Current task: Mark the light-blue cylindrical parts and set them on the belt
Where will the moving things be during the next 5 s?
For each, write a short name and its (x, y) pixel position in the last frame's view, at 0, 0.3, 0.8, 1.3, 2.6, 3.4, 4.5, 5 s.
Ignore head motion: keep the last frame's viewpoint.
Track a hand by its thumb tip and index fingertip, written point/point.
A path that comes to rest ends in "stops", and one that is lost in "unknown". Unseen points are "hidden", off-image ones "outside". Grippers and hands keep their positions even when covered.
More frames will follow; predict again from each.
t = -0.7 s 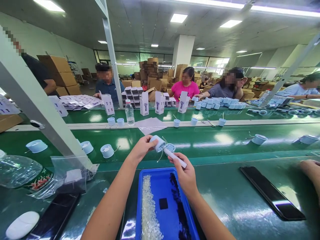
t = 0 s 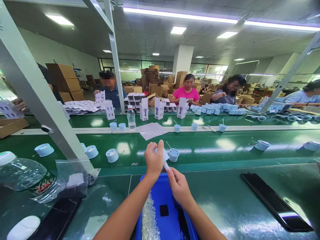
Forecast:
white pen-shaped tool: (166, 167) (168, 167) (169, 171) (162, 175) (176, 177) (169, 182) (166, 186) (172, 175)
light-blue cylindrical part: (163, 154) (162, 153) (148, 156) (168, 154) stops
light-blue cylindrical part: (112, 155) (112, 155) (112, 155) (124, 149) (127, 157) (130, 153) (146, 149) (152, 150)
left hand: (161, 142)/(156, 154) (166, 145)/(162, 152) (151, 160)/(152, 150) (129, 149)/(125, 145) (133, 156)/(130, 150) (136, 157)/(133, 150) (149, 141)/(148, 144) (156, 142)/(151, 146)
right hand: (168, 170)/(162, 175) (170, 169)/(164, 174) (167, 169)/(169, 170) (160, 175)/(160, 175) (174, 171)/(180, 179) (164, 178)/(171, 186) (161, 181)/(168, 188) (170, 171)/(170, 175)

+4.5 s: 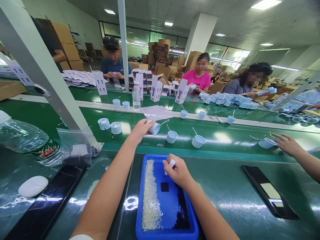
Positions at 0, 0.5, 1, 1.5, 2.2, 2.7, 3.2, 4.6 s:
white pen-shaped tool: (170, 166) (178, 157) (186, 148) (186, 148) (175, 147) (175, 152) (166, 158) (167, 174)
light-blue cylindrical part: (154, 128) (163, 129) (174, 132) (176, 132) (180, 132) (158, 133) (177, 136) (177, 136)
light-blue cylindrical part: (116, 127) (116, 127) (116, 127) (116, 127) (116, 127) (116, 127) (116, 127) (154, 126)
left hand: (156, 121)/(153, 124) (164, 122)/(157, 126) (172, 126)/(162, 129) (173, 126)/(163, 129) (171, 126)/(168, 135) (158, 137)/(156, 130) (150, 127)/(148, 126) (155, 120)/(154, 123)
right hand: (165, 161)/(171, 168) (177, 153)/(176, 157) (189, 147)/(184, 144) (189, 148)/(184, 144) (178, 149)/(169, 153) (173, 152)/(174, 153) (164, 156)/(164, 159) (162, 172)/(167, 177)

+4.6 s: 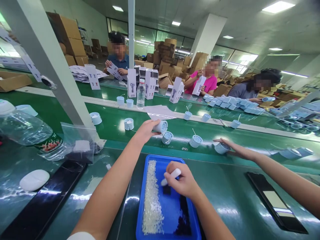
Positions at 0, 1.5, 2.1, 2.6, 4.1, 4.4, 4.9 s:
white pen-shaped tool: (171, 177) (177, 147) (174, 157) (170, 158) (184, 160) (179, 162) (178, 166)
light-blue cylindrical part: (161, 127) (177, 124) (181, 139) stops
light-blue cylindrical part: (129, 124) (129, 124) (129, 124) hidden (152, 132) (153, 133) (179, 126)
left hand: (161, 120)/(159, 123) (180, 124)/(169, 117) (150, 126)/(149, 124) (144, 131)/(144, 132) (151, 133)/(147, 132) (151, 132)/(147, 132) (167, 124)/(158, 124)
right hand: (166, 175)/(171, 180) (181, 152)/(175, 149) (174, 154)/(172, 157) (171, 156)/(168, 157) (180, 155)/(185, 162) (175, 159)/(179, 165) (175, 162)/(177, 168)

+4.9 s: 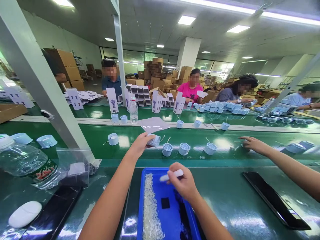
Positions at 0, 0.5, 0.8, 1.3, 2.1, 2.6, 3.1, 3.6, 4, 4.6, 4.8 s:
white pen-shaped tool: (171, 175) (182, 158) (182, 159) (171, 160) (188, 149) (177, 150) (161, 147) (145, 141) (145, 137) (153, 141) (149, 141)
light-blue cylindrical part: (167, 149) (167, 149) (167, 149) (167, 149) (167, 149) (167, 149) (187, 145) (187, 148) (217, 190) (236, 203) (240, 198)
light-blue cylindrical part: (154, 141) (166, 143) (166, 144) (173, 147) (153, 147) (170, 142) stops
left hand: (157, 136)/(150, 137) (166, 140)/(158, 140) (167, 140)/(158, 140) (167, 134)/(161, 144) (150, 151)/(152, 142) (166, 152)/(167, 148) (168, 132)/(163, 141) (150, 125)/(147, 133) (151, 125)/(148, 133) (159, 128)/(156, 137) (160, 130)/(154, 138)
right hand: (169, 172)/(171, 178) (183, 158)/(181, 155) (183, 158)/(182, 156) (171, 164)/(164, 165) (190, 151)/(183, 153) (180, 153)/(176, 151) (181, 146)/(180, 143) (183, 149)/(185, 146) (214, 190)/(214, 176) (220, 202)/(226, 182) (221, 202)/(237, 179)

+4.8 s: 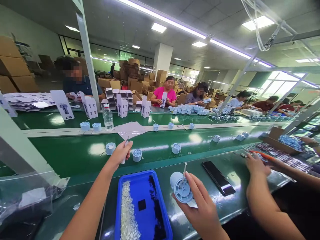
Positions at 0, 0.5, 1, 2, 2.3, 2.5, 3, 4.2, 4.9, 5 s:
white pen-shaped tool: (125, 152) (118, 146) (125, 154) (142, 173) (140, 173) (140, 174) (153, 175) (149, 176) (147, 180) (146, 184)
light-blue cylindrical part: (182, 189) (174, 176) (160, 147) (155, 146) stops
light-blue cylindrical part: (110, 149) (110, 149) (114, 148) (119, 148) (118, 150) (117, 151) (118, 151) (125, 146) (124, 149) (124, 149)
left hand: (134, 141)/(129, 148) (124, 145)/(119, 150) unknown
right hand: (179, 194)/(186, 175) (169, 184)/(175, 165) (158, 149)/(161, 142) (142, 172)/(141, 172) (140, 173)/(139, 174) (139, 174)/(139, 175) (152, 169)/(155, 175) (146, 174)/(149, 180) (143, 178)/(147, 183) (141, 183)/(146, 188)

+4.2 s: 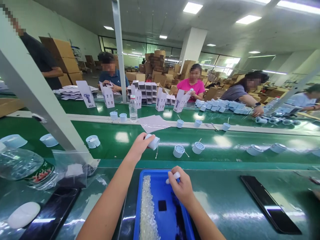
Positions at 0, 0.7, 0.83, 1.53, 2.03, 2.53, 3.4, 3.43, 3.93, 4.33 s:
white pen-shaped tool: (173, 177) (170, 180) (168, 185) (185, 165) (184, 164) (174, 164) (175, 163) (176, 163) (173, 166) (164, 173)
light-blue cylindrical part: (153, 141) (153, 143) (154, 144) (163, 147) (167, 148) (168, 148) (175, 151) (177, 151) (153, 147) (157, 151)
left hand: (156, 135)/(149, 139) (158, 139)/(151, 141) (157, 138)/(151, 141) (165, 140)/(159, 143) (169, 142)/(162, 145) (169, 142)/(163, 147) (176, 145)/(170, 148) (176, 145)/(171, 148) (156, 155)/(154, 144) (128, 138)/(122, 131)
right hand: (169, 173)/(172, 181) (165, 177)/(169, 184) (163, 182)/(168, 189) (186, 166)/(185, 162) (185, 165)/(184, 161) (174, 167)/(171, 164) (176, 166)/(169, 169) (177, 166)/(170, 169) (172, 168)/(171, 165) (164, 172)/(162, 172)

